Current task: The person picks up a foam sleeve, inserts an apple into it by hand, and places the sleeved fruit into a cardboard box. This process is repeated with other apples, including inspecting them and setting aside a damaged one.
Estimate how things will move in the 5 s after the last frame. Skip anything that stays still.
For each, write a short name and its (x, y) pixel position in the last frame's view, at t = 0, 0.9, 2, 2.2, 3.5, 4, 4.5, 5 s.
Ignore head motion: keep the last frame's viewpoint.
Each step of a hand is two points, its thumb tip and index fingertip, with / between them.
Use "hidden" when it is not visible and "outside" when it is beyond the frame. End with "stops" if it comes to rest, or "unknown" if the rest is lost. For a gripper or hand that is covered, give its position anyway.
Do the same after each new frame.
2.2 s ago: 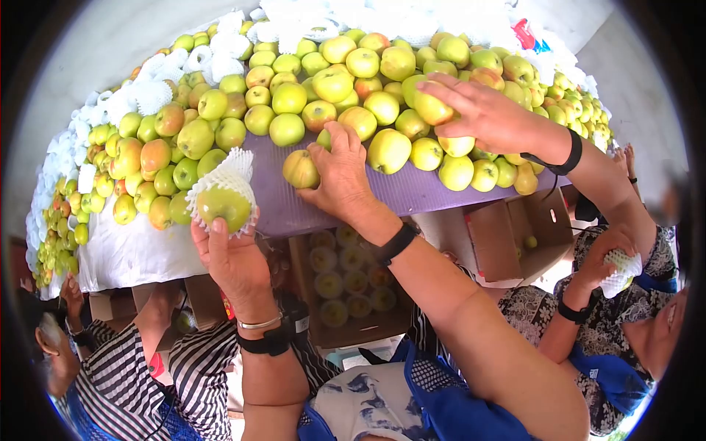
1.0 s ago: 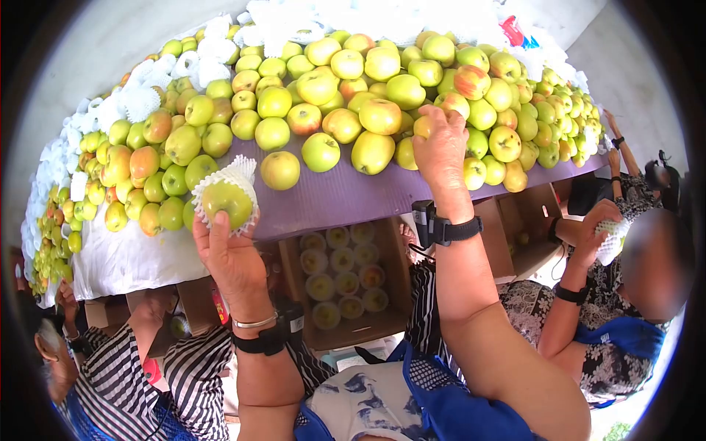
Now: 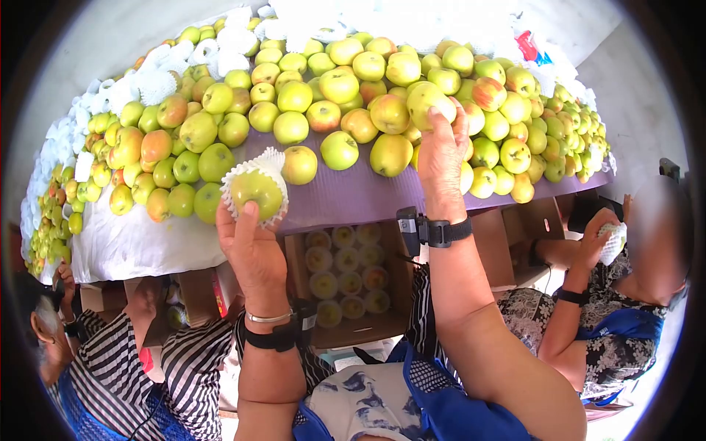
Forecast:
green apple: (255, 193) (255, 191) (265, 180) (263, 179) (246, 187) (193, 198) (193, 196) (208, 191)
white foam sleeve: (260, 168) (259, 165) (267, 155) (266, 156) (247, 164) (189, 173) (190, 173) (207, 166)
yellow-green apple: (428, 105) (316, 121) stops
glossy green apple: hidden hidden hidden hidden (436, 110) (297, 126) (244, 157) (258, 151)
left hand: (248, 205)/(233, 184) (250, 204)/(237, 180) (260, 189)/(234, 168) (258, 190)/(232, 169) (239, 198)/(217, 179) (188, 209)/(167, 200) (187, 209)/(170, 201) (198, 202)/(182, 191)
right hand: (432, 108)/(449, 96) (318, 145)/(319, 107) (345, 140)/(360, 123) (419, 122)/(432, 109) (426, 111)/(455, 95) (291, 146)/(296, 103) (248, 163)/(238, 139) (437, 140)/(461, 102)

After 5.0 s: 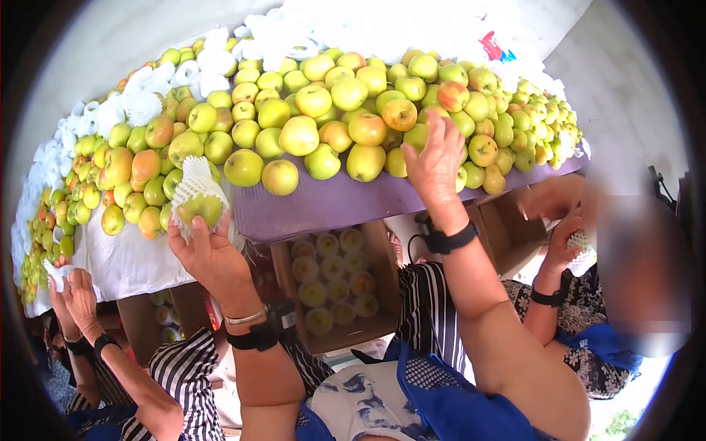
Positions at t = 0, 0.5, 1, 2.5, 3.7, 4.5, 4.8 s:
green apple: (201, 208) (209, 205) (206, 208) (186, 214) (285, 201) (334, 230) (324, 216)
white foam sleeve: (199, 185) (207, 181) (205, 185) (181, 193) (287, 175) (345, 216) (331, 205)
orange-yellow apple: (399, 114) (405, 108) (400, 122) (216, 142) (225, 143) stops
left hand: (193, 218)/(176, 209) (202, 216)/(186, 207) (200, 218)/(182, 208) (180, 226)/(165, 218) (272, 215)/(250, 185) (311, 245)/(306, 192) (300, 226)/(295, 184)
right hand: (407, 148)/(427, 111) (397, 125)/(416, 95) (393, 140)/(414, 105) (225, 145)/(212, 123) (340, 159)/(336, 144) (376, 196)/(389, 181) (365, 174)/(369, 174)

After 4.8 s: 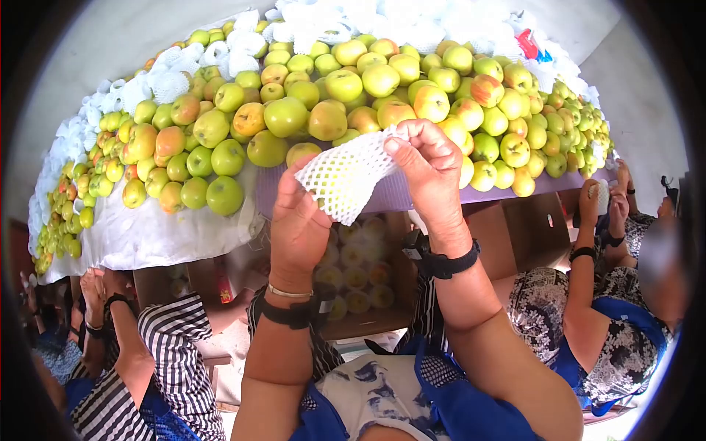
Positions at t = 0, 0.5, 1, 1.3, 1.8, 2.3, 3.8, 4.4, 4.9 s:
green apple: (339, 184) (349, 180) (342, 181) (338, 175) (323, 163) (317, 165) (304, 160) (314, 169) (330, 173)
white foam sleeve: (347, 173) (357, 168) (348, 172) (343, 162) (318, 143) (314, 145) (304, 139) (319, 152) (336, 161)
left hand: (312, 193)/(312, 152) (321, 184)/(326, 152) (331, 183)/(327, 159) (319, 181)/(320, 156) (293, 178)/(307, 156) (296, 180)/(294, 149) (294, 175)/(275, 143) (316, 178)/(289, 144) (337, 188)/(309, 146)
right hand: (384, 141)/(389, 142) (372, 153)/(373, 140) (366, 151)/(362, 143) (371, 149)/(374, 128) (342, 162)/(342, 139) (334, 176)/(345, 138) (337, 175)/(338, 156) (343, 148)/(365, 116) (349, 147)/(351, 137)

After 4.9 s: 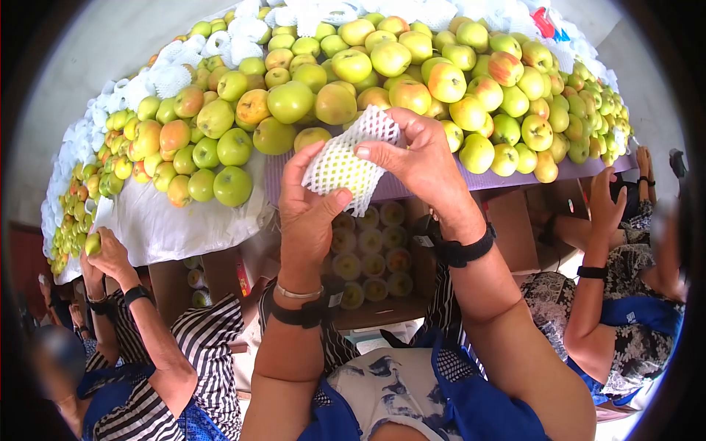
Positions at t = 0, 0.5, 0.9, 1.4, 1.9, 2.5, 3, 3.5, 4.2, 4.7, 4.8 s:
green apple: (343, 174) (333, 175) (315, 152) (325, 164) (351, 181) (322, 175) (313, 198) (312, 197) (314, 213) (314, 206) (314, 201)
white foam sleeve: (349, 161) (333, 171) (310, 151) (319, 169) (341, 178) (323, 179) (314, 201) stops
left hand: (350, 192)/(318, 144) (344, 187)/(320, 151) (297, 179)/(284, 150) (286, 176)/(293, 145) (307, 177)/(320, 148) (305, 177)/(314, 149) (268, 178)/(309, 157) (286, 182)/(315, 160) (267, 179)/(307, 162) (274, 183)/(311, 163) (274, 181)/(312, 158)
right hand: (363, 145)/(364, 133) (355, 165)/(344, 149) (326, 200)/(312, 183) (341, 170)/(351, 141) (362, 131)/(356, 142) (354, 143)/(354, 147) (345, 192)/(337, 154) (325, 223)/(320, 136) (342, 170)/(349, 176) (345, 163)/(355, 155) (344, 165)/(352, 153)

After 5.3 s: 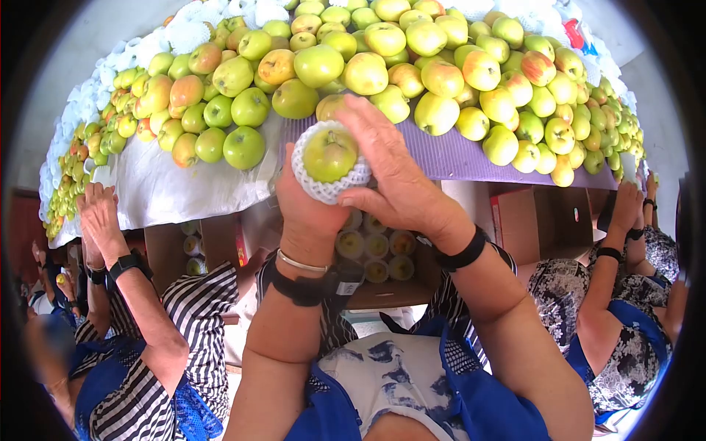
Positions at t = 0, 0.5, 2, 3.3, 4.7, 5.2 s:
green apple: (330, 155) (365, 190) (345, 218) hidden hidden hidden
white foam sleeve: (330, 165) (344, 194) (346, 224) hidden hidden hidden
white foam sleeve: hidden hidden hidden hidden (378, 37) (311, 111)
left hand: (285, 144)/(332, 117) (276, 140)/(351, 140) (181, 188)/(235, 165) (280, 140)/(301, 146) (372, 143)/(380, 150) (297, 124)/(290, 105)
right hand: (343, 198)/(343, 111) (356, 212)/(338, 170) (336, 191)/(335, 182) (445, 16)/(451, 15) (415, 47)/(410, 24) (355, 128)/(341, 110)

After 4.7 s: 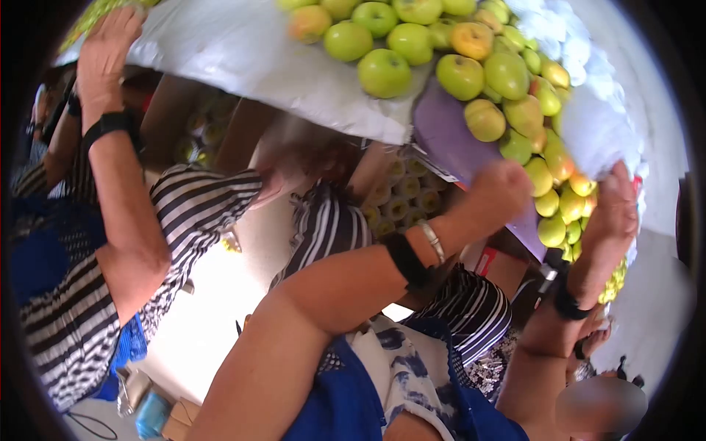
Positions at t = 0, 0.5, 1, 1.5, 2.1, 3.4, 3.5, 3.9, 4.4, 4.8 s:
white foam sleeve: (593, 135) (537, 136) (532, 168) (549, 168) (522, 178) (553, 261) (558, 263) (506, 187) (517, 197) (527, 178)
left hand: (531, 187)/(526, 194) (527, 138)/(520, 110) (517, 142)/(529, 134) (543, 195)/(540, 126) (538, 169)/(536, 149) (616, 325)/(557, 321) (616, 335)/(560, 324) (597, 197)/(594, 171) (531, 196)/(542, 177) (514, 152)/(518, 147)
right hand: (612, 174)/(613, 151) (547, 178)/(554, 160) (549, 167)/(546, 158) (572, 175)/(565, 165) (501, 213)/(525, 157) (507, 215)/(516, 231) (510, 216)/(521, 231) (505, 194)/(510, 193) (502, 199)/(508, 193) (578, 187)/(593, 187)

